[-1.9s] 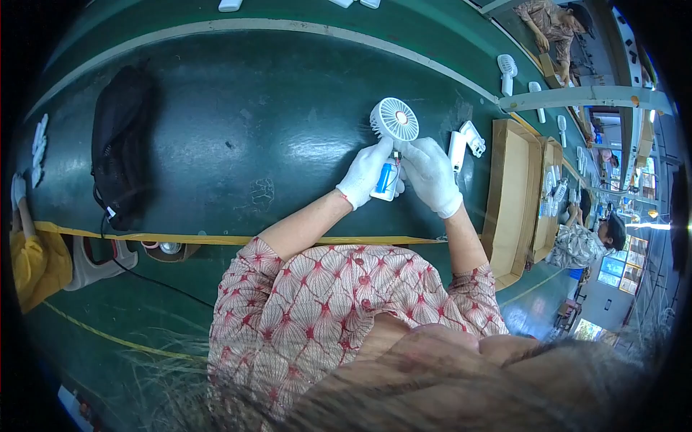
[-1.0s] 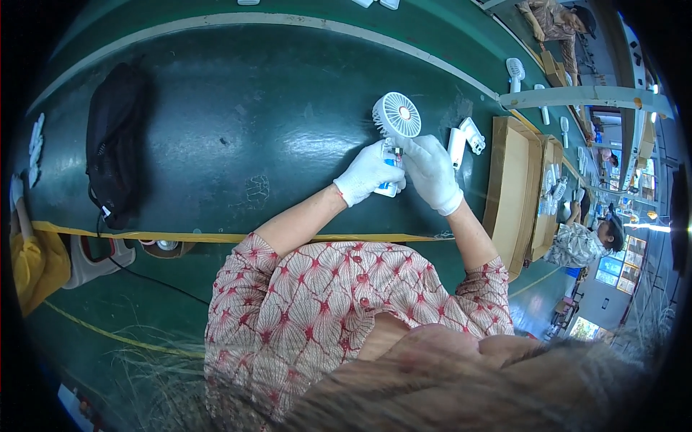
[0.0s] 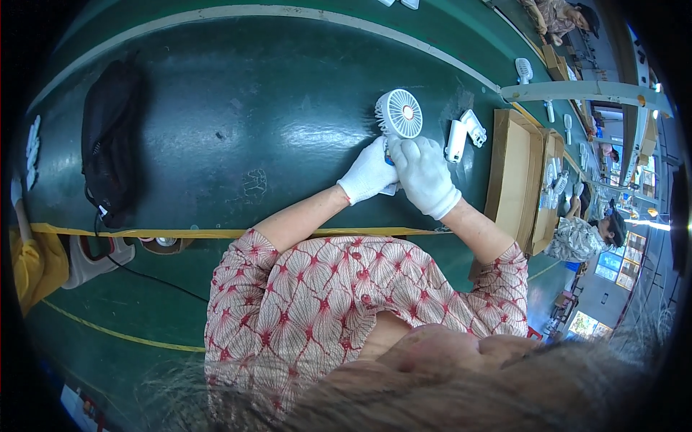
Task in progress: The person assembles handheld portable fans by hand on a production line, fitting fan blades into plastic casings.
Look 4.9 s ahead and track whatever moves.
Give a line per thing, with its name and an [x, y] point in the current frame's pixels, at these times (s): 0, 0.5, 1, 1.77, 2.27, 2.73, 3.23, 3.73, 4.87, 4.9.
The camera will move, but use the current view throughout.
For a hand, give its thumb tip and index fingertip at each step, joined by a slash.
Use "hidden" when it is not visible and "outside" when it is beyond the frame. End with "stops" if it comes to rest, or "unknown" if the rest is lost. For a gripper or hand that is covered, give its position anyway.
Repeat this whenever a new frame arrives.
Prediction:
white handheld fan with blue battery: [396, 138] [387, 131] [387, 128] [372, 123] [370, 126] [376, 124] [373, 121] [384, 119] [375, 116] [375, 116]
bunch of white plastic handle covers: hidden outside outside outside outside [462, 33] [484, 134] [478, 139] stops
white plastic handle cover: hidden hidden hidden hidden hidden [428, 23] [428, 23] [462, 41] [403, 131] [403, 132]
left hand: [409, 167]/[401, 148] [400, 158]/[393, 142] [401, 156]/[388, 136] [377, 132]/[385, 135] [374, 135]/[384, 136] [379, 133]/[387, 134] [375, 128]/[382, 128] [375, 127]/[381, 131] [367, 110]/[388, 113] [363, 107]/[388, 112]
right hand: [403, 164]/[394, 141] [401, 156]/[390, 134] [397, 155]/[386, 132] outside outside/[421, 0] [452, 31]/[459, 29] [476, 111]/[487, 104] [444, 35]/[444, 34] [396, 155]/[410, 123] [398, 155]/[415, 122]

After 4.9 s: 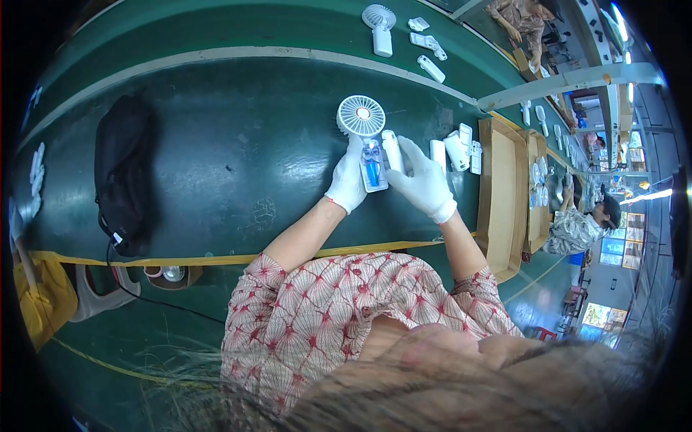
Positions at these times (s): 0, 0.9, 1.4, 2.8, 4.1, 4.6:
white handheld fan with blue battery: [367, 140] [371, 147] [362, 145] [391, 50] [456, 50] [456, 50]
white handheld fan with blue battery: hidden hidden hidden hidden [555, 182] [536, 180]
white plastic handle cover: [393, 152] [386, 168] [379, 162] [401, 69] hidden hidden
left hand: [355, 134]/[377, 136] [384, 155]/[385, 149] [378, 145]/[384, 137] [380, 149]/[374, 130] [375, 164]/[377, 154] [362, 173]/[368, 161]
right hand: [390, 173]/[402, 142] [377, 197]/[384, 157] [380, 166]/[376, 157] [404, 80]/[412, 59] [431, 147]/[431, 136] [529, 194]/[531, 192]

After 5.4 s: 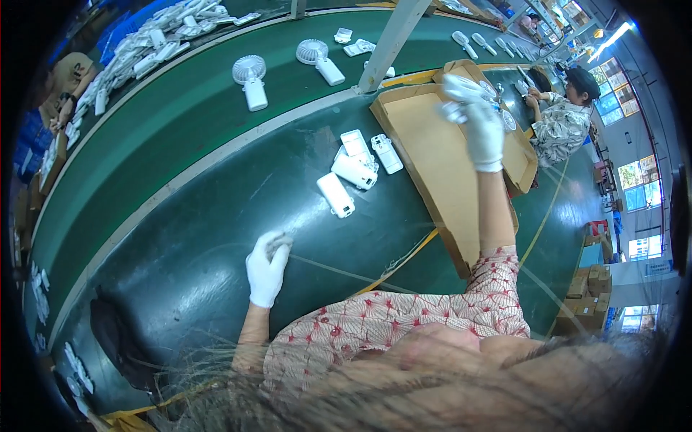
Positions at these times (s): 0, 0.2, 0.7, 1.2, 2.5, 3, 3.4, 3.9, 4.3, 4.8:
white handheld fan with blue battery: [463, 99] [296, 203] [191, 323] [206, 334] [212, 306] [223, 294] [199, 307] [201, 302] [210, 294] [214, 289]
left hand: [285, 247]/[280, 230] [277, 232]/[275, 212] [216, 235]/[198, 217] [235, 245]/[208, 209] [276, 235]/[282, 221] [280, 238]/[287, 230] [251, 232]/[269, 230] [254, 230]/[270, 226] [252, 232]/[278, 232] [254, 231]/[281, 232]
right hand: [470, 111]/[465, 106] [350, 182]/[343, 178] [273, 257]/[273, 251] [258, 233]/[244, 189] [254, 228]/[241, 197] [261, 205]/[260, 198] [275, 241]/[255, 224] [272, 252]/[255, 247] [277, 247]/[264, 240] [286, 238]/[272, 233]

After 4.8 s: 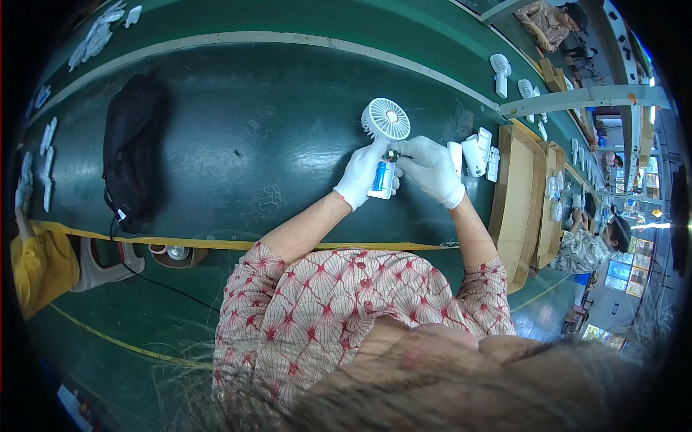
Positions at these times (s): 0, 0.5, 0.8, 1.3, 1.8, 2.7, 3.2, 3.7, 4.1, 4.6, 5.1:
white plastic handle cover: [455, 159] [455, 159] [455, 159] [455, 159] [455, 159] [455, 159] [451, 164] [423, 142] [394, 152] [399, 160] [393, 162]
left hand: [383, 135]/[397, 154] [383, 137]/[395, 157] [385, 141]/[394, 155] [404, 178]/[406, 167] [401, 167]/[405, 161] [385, 148]/[395, 143] [384, 144]/[388, 149] [379, 141]/[387, 143] [380, 142]/[388, 138] [375, 133]/[392, 134] [366, 130]/[397, 137]
right hand: [403, 161]/[396, 148] [403, 159]/[397, 149] [400, 164]/[394, 155] [402, 174]/[396, 161] [402, 166]/[393, 148] [383, 165]/[391, 133] [462, 158]/[454, 143] [432, 155]/[435, 132] [393, 174]/[402, 145] [400, 181]/[413, 138] [392, 183]/[400, 139]

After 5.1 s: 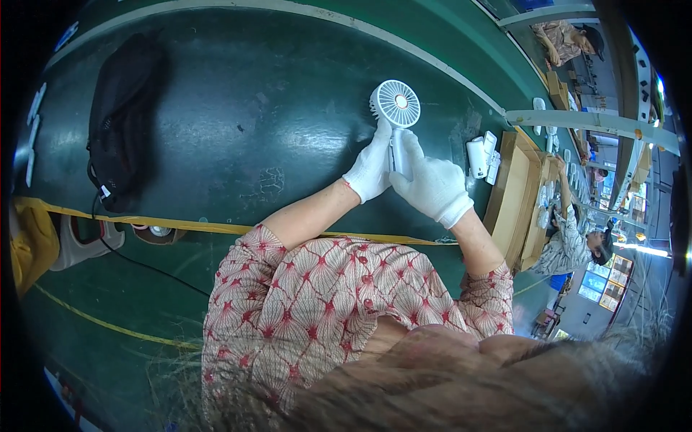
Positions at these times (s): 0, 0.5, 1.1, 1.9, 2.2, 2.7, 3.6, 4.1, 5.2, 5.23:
white handheld fan with blue battery: [395, 129] [397, 132] [401, 130] [406, 135] [417, 139] [413, 147] [397, 137] stops
white plastic handle cover: [402, 153] [401, 160] [410, 158] [411, 161] [420, 168] [418, 174] [430, 156] [415, 158] stops
left hand: [379, 118]/[408, 129] [410, 144]/[410, 139] [415, 143]/[417, 134] [423, 156]/[409, 138] [429, 170]/[414, 144] [434, 182]/[413, 151] [407, 142]/[416, 142] [400, 142]/[410, 144] [407, 147]/[411, 139] [407, 148]/[411, 139]
right hand: [399, 175]/[413, 132] [388, 193]/[409, 146] [402, 180]/[419, 138] [405, 186]/[419, 140] [412, 195]/[427, 145] [412, 205]/[426, 153] [432, 178]/[431, 140] [415, 180]/[412, 147] [408, 177]/[417, 135] [408, 178]/[416, 136]

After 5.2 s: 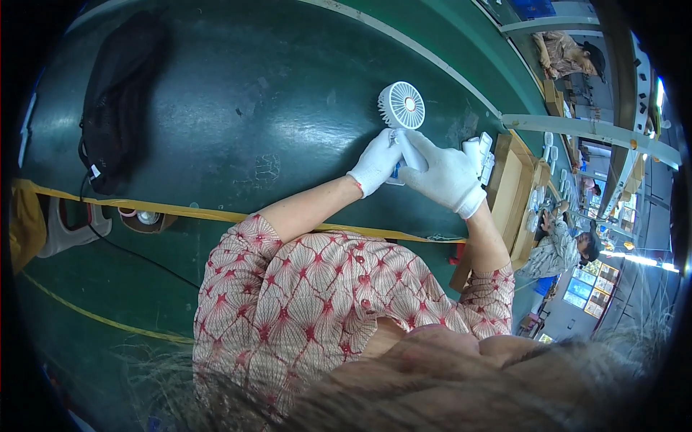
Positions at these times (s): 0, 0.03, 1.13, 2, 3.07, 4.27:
white handheld fan with blue battery: [398, 131] [398, 131] [404, 126] [413, 121] [464, 77] [494, 57]
white handheld fan with blue battery: hidden hidden hidden outside outside [367, 91]
white plastic handle cover: [411, 152] [411, 152] [400, 160] [410, 146] [461, 96] [489, 68]
left hand: [403, 142]/[408, 135] [404, 143]/[408, 135] [409, 136]/[412, 133] [397, 135]/[403, 121] [404, 134]/[400, 116] [354, 102]/[328, 79]
right hand: [404, 172]/[415, 131] [404, 173]/[414, 131] [385, 187]/[410, 139] [384, 155]/[391, 142] [457, 104]/[467, 93] [390, 113]/[385, 86]

